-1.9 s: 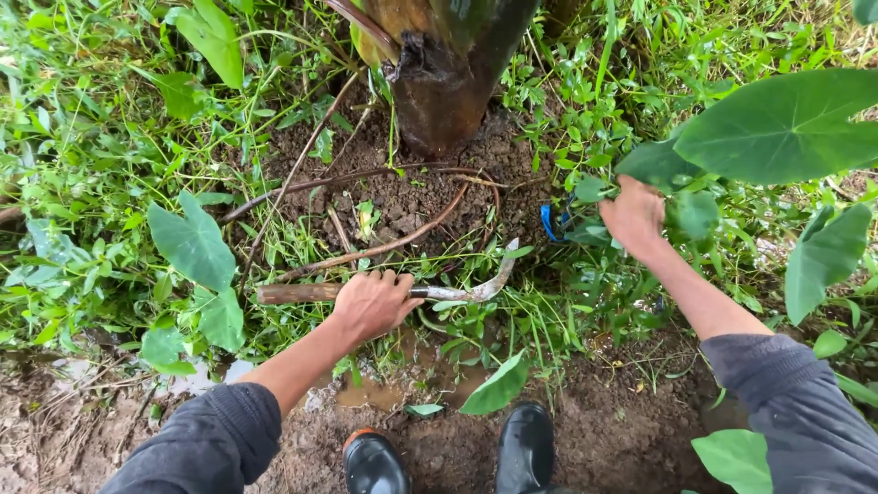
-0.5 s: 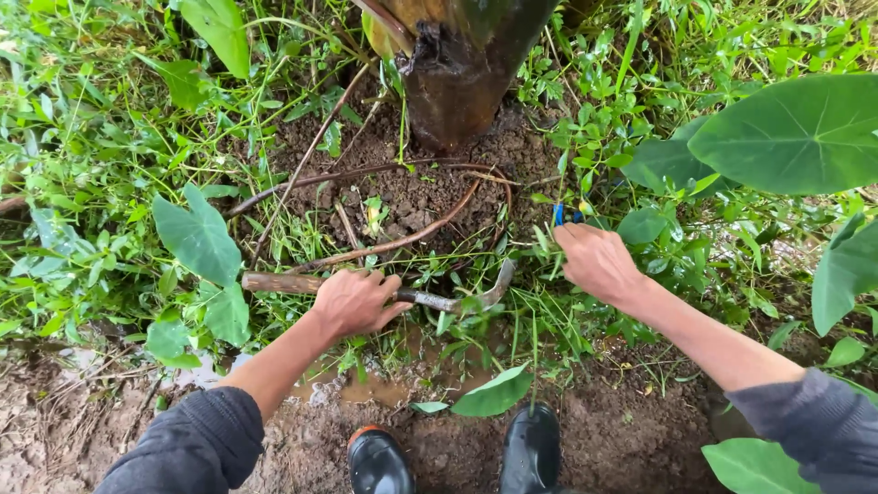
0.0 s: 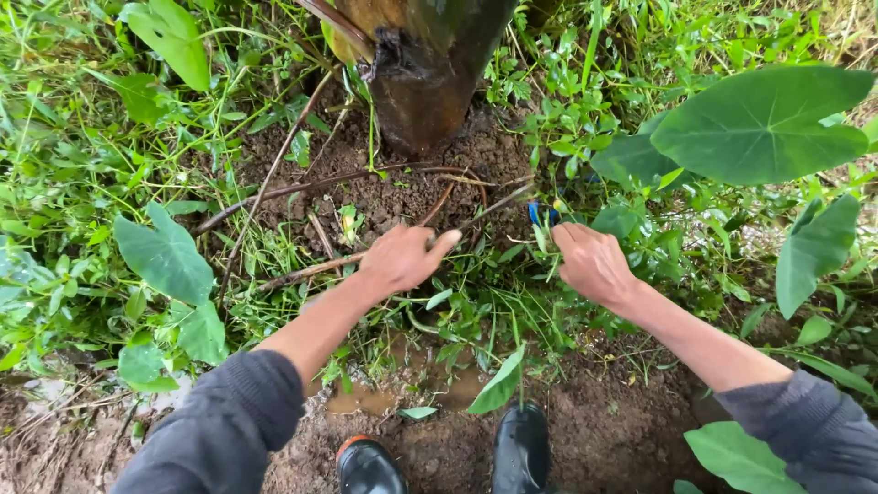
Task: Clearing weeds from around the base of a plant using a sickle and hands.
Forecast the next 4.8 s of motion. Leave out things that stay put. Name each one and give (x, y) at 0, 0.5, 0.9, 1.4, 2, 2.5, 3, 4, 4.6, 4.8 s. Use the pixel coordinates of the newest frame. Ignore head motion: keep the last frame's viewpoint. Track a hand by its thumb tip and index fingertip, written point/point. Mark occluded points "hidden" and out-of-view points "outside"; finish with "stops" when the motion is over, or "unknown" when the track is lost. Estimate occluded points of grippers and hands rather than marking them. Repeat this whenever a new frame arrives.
sickle with wooden handle: (428, 243) (359, 284) (346, 295) (348, 293) (349, 297) (389, 291) (373, 309) (354, 303) (352, 304) (348, 310)
bunch of green weeds: (543, 242) (512, 253) (475, 249) (427, 291) (475, 247) (489, 256) (518, 245) (504, 263) (476, 245) (471, 238)
left hand: (458, 241)/(432, 267) (376, 283)/(366, 300) (363, 298)/(342, 320) (368, 290)/(347, 310) (370, 291)/(351, 319) (406, 287)/(387, 317) (388, 305)/(368, 339) (370, 303)/(347, 336) stops
right hand: (578, 248)/(560, 245) (531, 267)/(527, 253) (496, 236)/(476, 234) (458, 281)/(438, 285) (496, 238)/(481, 235) (510, 242)/(497, 245) (538, 227)/(534, 231) (517, 258)/(517, 256) (495, 236)/(487, 233) (492, 226)/(486, 227)

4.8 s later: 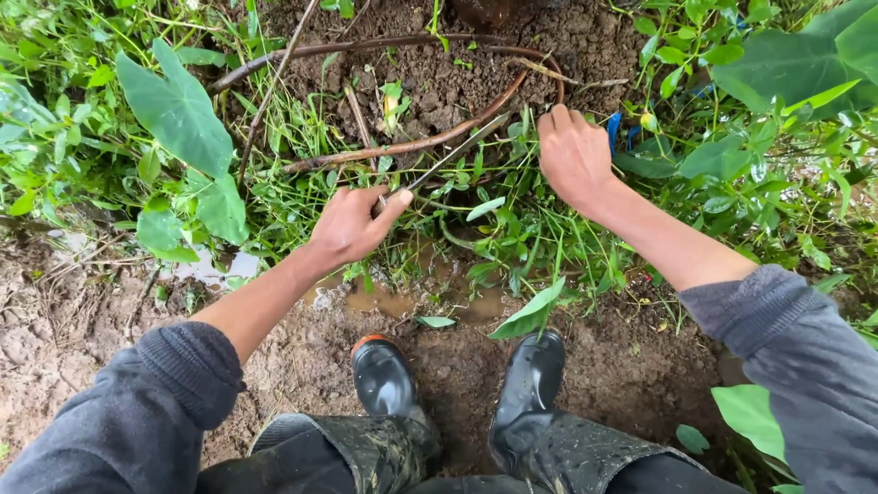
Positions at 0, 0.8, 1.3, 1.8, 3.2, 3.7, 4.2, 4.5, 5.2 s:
sickle with wooden handle: (384, 203) (382, 235) (306, 176) (231, 173) (416, 150) (395, 144) (381, 139) (367, 145) (360, 152)
bunch of green weeds: (530, 143) (583, 168) (565, 159) (483, 178) (538, 129) (581, 135) (569, 111) (541, 134) (435, 186)
left hand: (407, 198)/(384, 232) (400, 247)/(372, 243) (341, 196)/(304, 185) (276, 180)/(224, 186) (448, 147)/(416, 185) (423, 136)/(389, 187) (399, 128)/(383, 180) (388, 134)/(373, 180) (384, 147)/(357, 180)
right hand: (559, 132)/(550, 132) (586, 160)/(589, 150) (558, 146)/(566, 138) (520, 168)/(496, 160) (558, 115)/(545, 114) (587, 127)/(593, 134) (554, 122)/(570, 114) (534, 144)/(553, 145) (455, 166)/(453, 174)

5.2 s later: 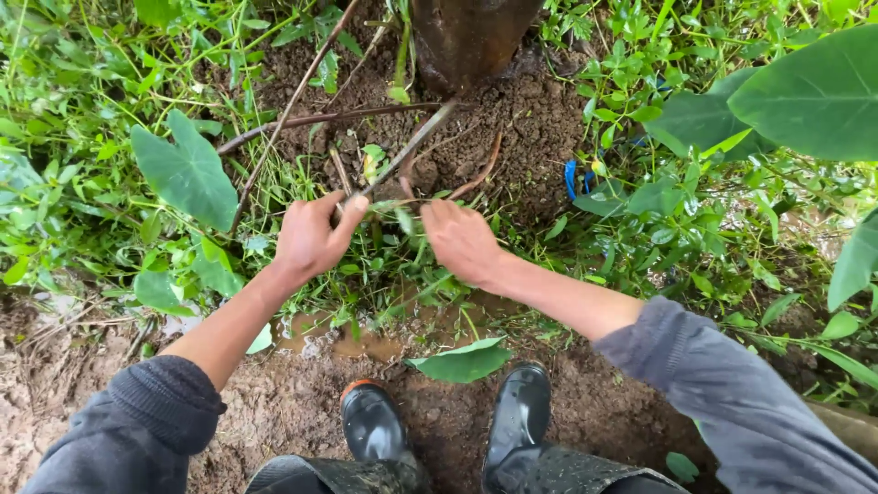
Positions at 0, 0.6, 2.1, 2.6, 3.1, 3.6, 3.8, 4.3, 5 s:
sickle with wooden handle: (346, 207) (352, 247) (453, 216) (417, 259) (373, 250) (352, 260) (351, 257) (354, 255) (427, 228)
bunch of green weeds: (416, 233) (513, 263) (560, 208) (558, 232) (528, 225) (495, 225) (501, 231) (508, 245) (512, 243)
left hand: (367, 201)/(343, 231) (376, 252)/(346, 254) (474, 213)/(437, 249) (436, 256)/(399, 291) (394, 252)/(359, 286) (372, 258)/(337, 291) (377, 251)/(342, 283) (382, 253)/(348, 283) (446, 223)/(412, 262)
right hand: (433, 215)/(432, 222) (510, 254)/(510, 233) (558, 208)/(552, 209) (565, 225)/(564, 222) (550, 218)/(533, 205) (505, 204)/(500, 203) (516, 209)/(514, 208) (525, 224)/(521, 223) (530, 224)/(522, 227)

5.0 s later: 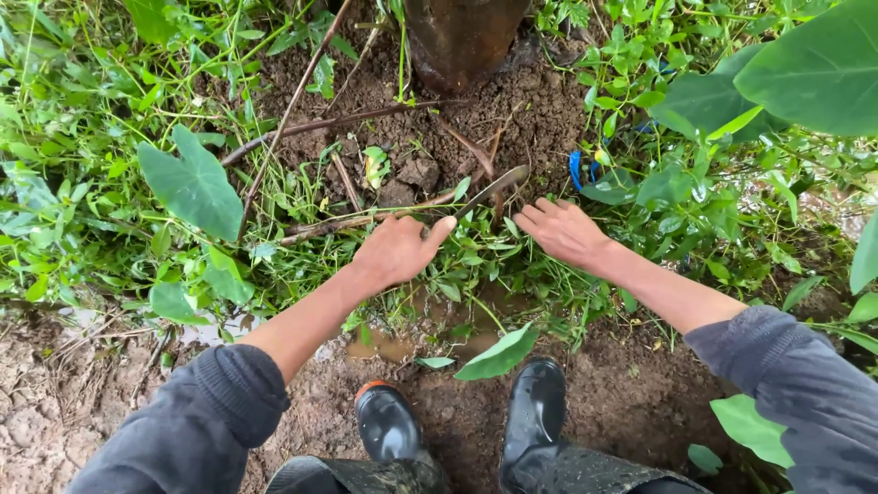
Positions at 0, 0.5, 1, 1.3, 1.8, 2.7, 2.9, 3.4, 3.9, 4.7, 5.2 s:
sickle with wooden handle: (431, 231) (410, 258) (407, 258) (375, 275) (432, 278) (398, 314) (413, 322) (423, 316) (448, 288) (440, 264) (456, 263)
bunch of green weeds: (519, 240) (512, 247) (518, 269) (516, 282) (528, 290) (531, 306) (545, 319) (632, 256) (648, 147) (607, 101) (599, 98)
left hand: (449, 225)/(417, 265) (432, 253)/(396, 300) (437, 255)/(390, 293) (405, 266)/(363, 314) (452, 273)/(419, 317) (426, 313)/(391, 333) (441, 319)/(411, 344) (444, 311)/(422, 341) (466, 275)/(445, 318) (447, 257)/(445, 295) (470, 259)/(468, 297)
right hand: (536, 221)/(528, 223) (529, 226)/(520, 229) (534, 254)/(529, 254) (538, 267)/(532, 268) (544, 269)/(537, 266) (572, 307)/(561, 313) (591, 320)/(578, 325) (708, 268)/(666, 248) (693, 100)/(681, 97) (636, 47)/(683, 37) (635, 39)/(659, 35)

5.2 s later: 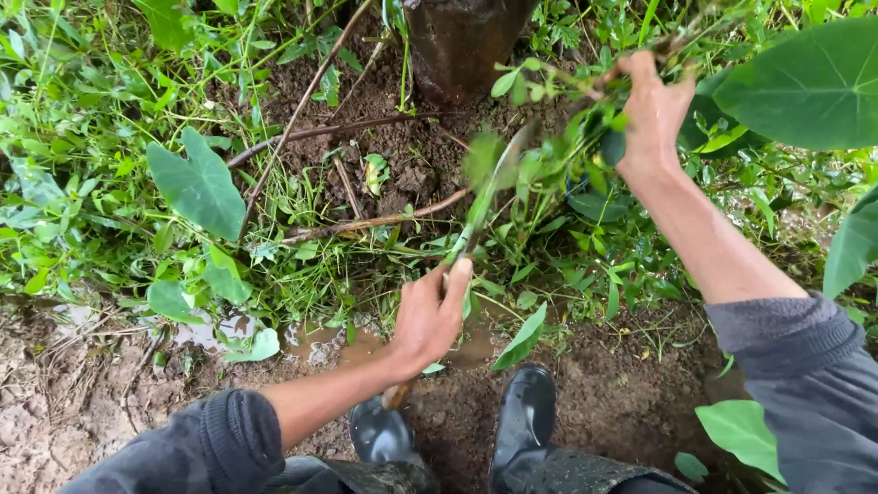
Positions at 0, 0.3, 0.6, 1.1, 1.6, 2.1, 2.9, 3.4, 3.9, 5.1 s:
sickle with wooden handle: (451, 269) (460, 290) (452, 289) (440, 260) (450, 263) (453, 276) (449, 276) (452, 281) (452, 278) (450, 266)
bunch of green weeds: (590, 117) (618, 94) (647, 67) (573, 117) (537, 180) (591, 116) (581, 123) (575, 119) (587, 114) (545, 135)
left hand: (465, 265)/(462, 302) (478, 281)/(459, 317) (466, 285)/(461, 318) (454, 241)/(441, 288) (460, 253)/(450, 305) (468, 267)/(454, 307) (460, 264)/(446, 307) (466, 268)/(452, 311) (465, 263)/(452, 308) (467, 250)/(463, 295)
right hand: (623, 63)/(647, 60) (700, 8)/(687, 22) outside/(771, 12) (612, 49)/(597, 78) (532, 167)/(564, 150) (597, 87)/(609, 76) (619, 85)/(604, 101) (615, 76)/(627, 89) (595, 83)/(597, 66) (536, 132)/(564, 150)

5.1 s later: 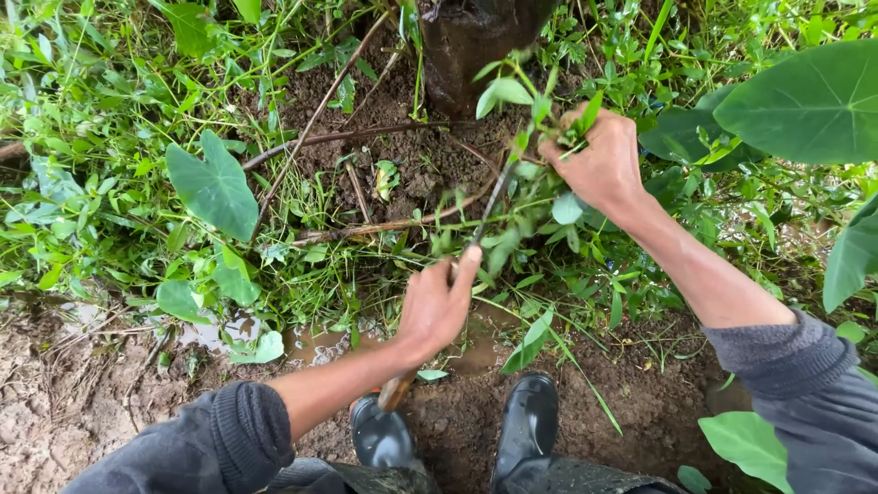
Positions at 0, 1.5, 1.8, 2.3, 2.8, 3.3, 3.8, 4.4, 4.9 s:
sickle with wooden handle: (458, 269) (429, 203) (422, 194) (438, 204) (447, 203) (438, 197) (432, 184) (425, 184) (424, 168)
bunch of green weeds: (551, 144) (458, 179) (459, 215) (476, 206) (523, 168) (515, 159) (489, 199) (492, 172) (496, 168)
left hand: (475, 254)/(470, 299) (451, 245)/(452, 217) (455, 212)/(450, 185) (477, 203)/(476, 231) (487, 228)/(477, 239) (478, 218)/(469, 220) (477, 190)/(467, 201) (461, 210)/(455, 212) (475, 201)/(468, 184)
right hand: (543, 142)/(570, 159) (449, 227)/(454, 206) (477, 215)/(481, 220) (476, 181)/(454, 179) (559, 84)/(528, 108) (585, 65)/(536, 99) (486, 194)/(477, 188) (479, 141)/(497, 149) (498, 120)/(511, 150)

